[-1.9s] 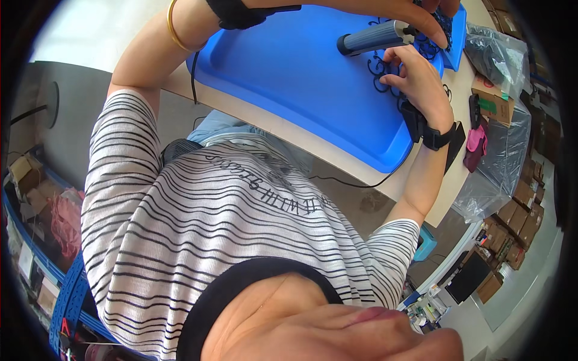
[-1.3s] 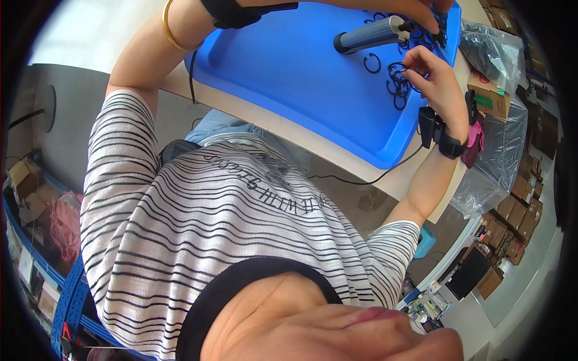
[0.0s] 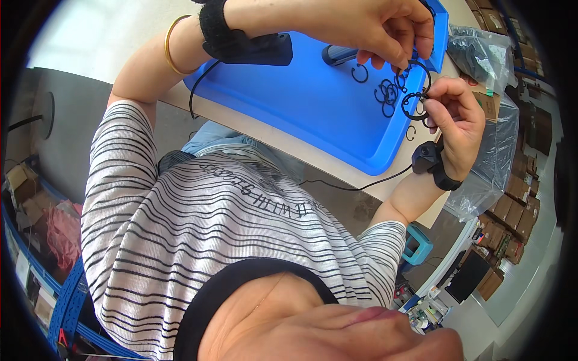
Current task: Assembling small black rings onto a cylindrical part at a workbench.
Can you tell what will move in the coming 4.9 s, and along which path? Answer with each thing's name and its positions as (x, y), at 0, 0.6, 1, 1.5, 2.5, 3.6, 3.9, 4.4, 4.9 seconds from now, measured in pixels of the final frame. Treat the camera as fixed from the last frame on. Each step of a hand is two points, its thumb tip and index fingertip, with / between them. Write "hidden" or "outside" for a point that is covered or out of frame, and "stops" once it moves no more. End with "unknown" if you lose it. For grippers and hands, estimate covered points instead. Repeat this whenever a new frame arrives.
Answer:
bunch of black snap rings: (418, 107) (412, 96) (411, 90) (410, 91) (411, 91) (426, 105) (428, 104) stops
black snap ring: (415, 78) (411, 65) (406, 50) (386, 36) hidden hidden hidden hidden hidden
black snap ring: hidden hidden hidden hidden hidden (414, 76) (414, 72) (418, 67) (424, 67)
left hand: (409, 67)/(417, 56) (397, 50)/(422, 48) (392, 54)/(435, 53) (376, 46)/(416, 29) (391, 44)/(421, 28) (408, 65)/(415, 51) (409, 64)/(417, 49) (405, 60)/(416, 46) (415, 42)/(418, 36)
right hand: (424, 101)/(431, 88) (415, 78)/(417, 70) (418, 73)/(418, 63) (416, 78)/(416, 67) (413, 75)/(415, 63) (426, 81)/(422, 71) (431, 77)/(425, 72) (442, 76)/(436, 66) (440, 79)/(431, 68)

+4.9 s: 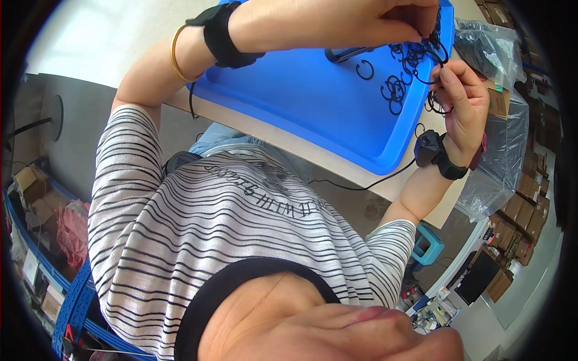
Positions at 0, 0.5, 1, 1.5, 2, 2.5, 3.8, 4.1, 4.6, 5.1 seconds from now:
bunch of black snap rings: (438, 99) (432, 98) (425, 94) (433, 84) (429, 86) (427, 86) (422, 85) (421, 85) (420, 84) (437, 92)
black snap ring: (428, 61) (422, 70) (417, 69) (403, 34) (385, 32) (383, 32) (384, 32) (384, 32) (385, 31) hidden
left hand: (415, 35)/(419, 28) (409, 53)/(422, 45) (398, 60)/(435, 54) (386, 45)/(427, 20) (375, 48)/(408, 21) (373, 46)/(394, 26) (371, 44)/(395, 25) (371, 45)/(394, 24) (371, 43)/(391, 23) (393, 52)/(429, 35)
right hand: (446, 74)/(436, 63) (442, 71)/(428, 58) (431, 76)/(423, 67) (446, 73)/(437, 64) (439, 73)/(431, 65) (433, 73)/(426, 66) (428, 72)/(421, 65) (426, 71)/(418, 66) (420, 71)/(415, 67) (434, 64)/(435, 51)

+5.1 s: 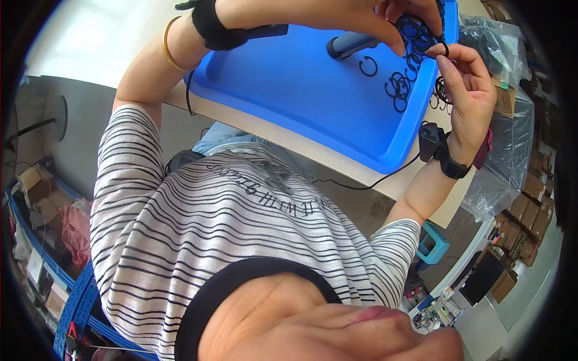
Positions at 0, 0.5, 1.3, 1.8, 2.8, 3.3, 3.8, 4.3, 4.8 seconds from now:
bunch of black snap rings: (442, 88) (436, 97) (438, 97) (439, 97) (436, 89) (430, 87) (428, 86) (427, 84) (431, 89)
black snap ring: (432, 47) (421, 43) (434, 49) (436, 48) (387, 25) (386, 26) (385, 27) (384, 25) hidden
left hand: (396, 47)/(432, 28) (405, 54)/(440, 32) (428, 45)/(406, 63) (426, 66)/(412, 61) (381, 34)/(425, 12) (379, 33)/(420, 11) (379, 35)/(415, 13) (379, 33)/(412, 12) (393, 57)/(456, 48)
right hand: (439, 59)/(439, 46) (438, 65)/(428, 48) (442, 70)/(434, 55) (443, 67)/(434, 53) (440, 66)/(431, 52) (433, 66)/(425, 55) (430, 65)/(422, 54) (428, 64)/(419, 54) (430, 62)/(425, 48)

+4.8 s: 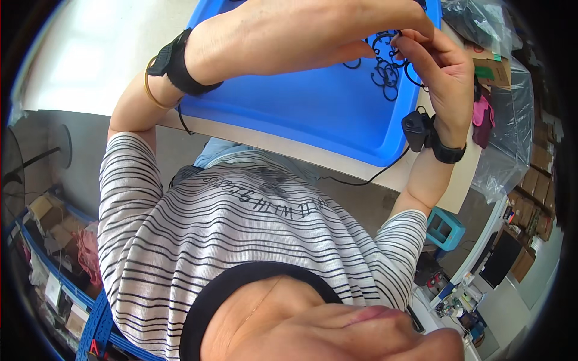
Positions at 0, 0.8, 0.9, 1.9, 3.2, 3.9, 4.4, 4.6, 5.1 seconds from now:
bunch of black snap rings: (416, 72) (467, 77) (463, 79) (418, 87) (420, 82) (411, 84) (410, 76) stops
black snap ring: (390, 45) (445, 43) (441, 42) (411, 50) (398, 33) (402, 44) (394, 28) (382, 13) (355, 13)
left hand: (366, 45)/(429, 22) (377, 33)/(417, 8) (379, 34)/(418, 8) (386, 28)/(396, 19) (379, 34)/(433, 18) (391, 42)/(425, 34) (373, 26)/(427, 13) (376, 21)/outside (351, 27)/outside
right hand: (411, 43)/(404, 30) (455, 43)/(447, 37) (454, 43)/(445, 35) (410, 49)/(393, 34) (421, 44)/(405, 41) (414, 35)/(394, 33) (408, 30)/(395, 35) (410, 32)/(396, 30) (405, 41)/(396, 34)

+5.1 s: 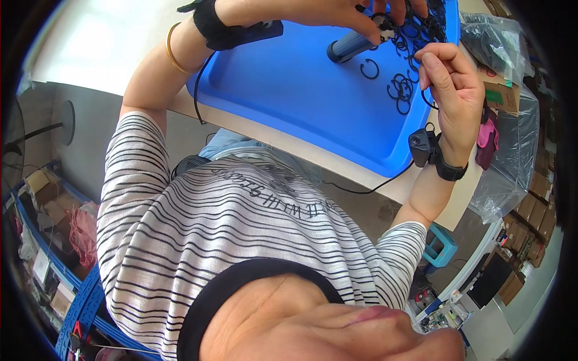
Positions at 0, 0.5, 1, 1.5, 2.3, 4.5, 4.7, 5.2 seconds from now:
bunch of black snap rings: (431, 97) (428, 95) (428, 96) (421, 93) (397, 64) (381, 29) hidden hidden
left hand: (378, 40)/(425, 11) (374, 32)/(411, 12) (371, 37)/(412, 11) (413, 79)/(422, 46) (411, 57)/(433, 28) (370, 35)/(407, 10) (371, 39)/(413, 8) (399, 8)/outside
right hand: (427, 61)/(418, 52) (421, 60)/(413, 54) (424, 59)/(415, 51) (447, 75)/(434, 39) (413, 73)/(409, 66) (426, 60)/(417, 54) (431, 60)/(421, 52) (387, 59)/(388, 48)

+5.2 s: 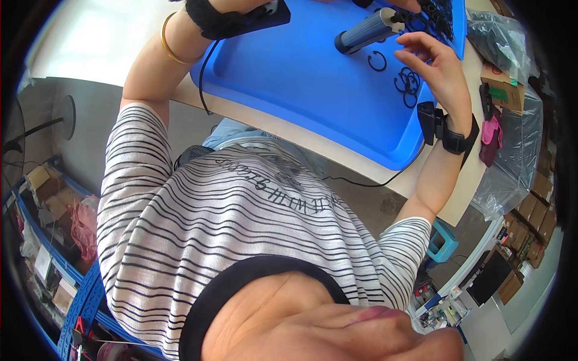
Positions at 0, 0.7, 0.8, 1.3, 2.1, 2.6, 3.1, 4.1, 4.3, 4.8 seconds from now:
black snap ring: (377, 61) (379, 63) (407, 51) (438, 56) (440, 41) (438, 37) (407, 13) (401, 19) hidden hidden
left hand: (412, 2)/outside (422, 2)/outside (423, 5)/outside (428, 53)/(410, 54) (432, 39)/(424, 28) (417, 50)/(454, 39) (397, 35)/(432, 4) (384, 27)/(421, 1) (395, 22)/outside (396, 15)/outside
right hand: (395, 52)/(397, 41) (378, 61)/(389, 51) (399, 56)/(406, 50) (456, 53)/(453, 37) (457, 69)/(457, 41) (446, 61)/(458, 45) (457, 59)/(455, 32) (459, 59)/(453, 38) (456, 51)/(455, 35) (407, 90)/(415, 65)

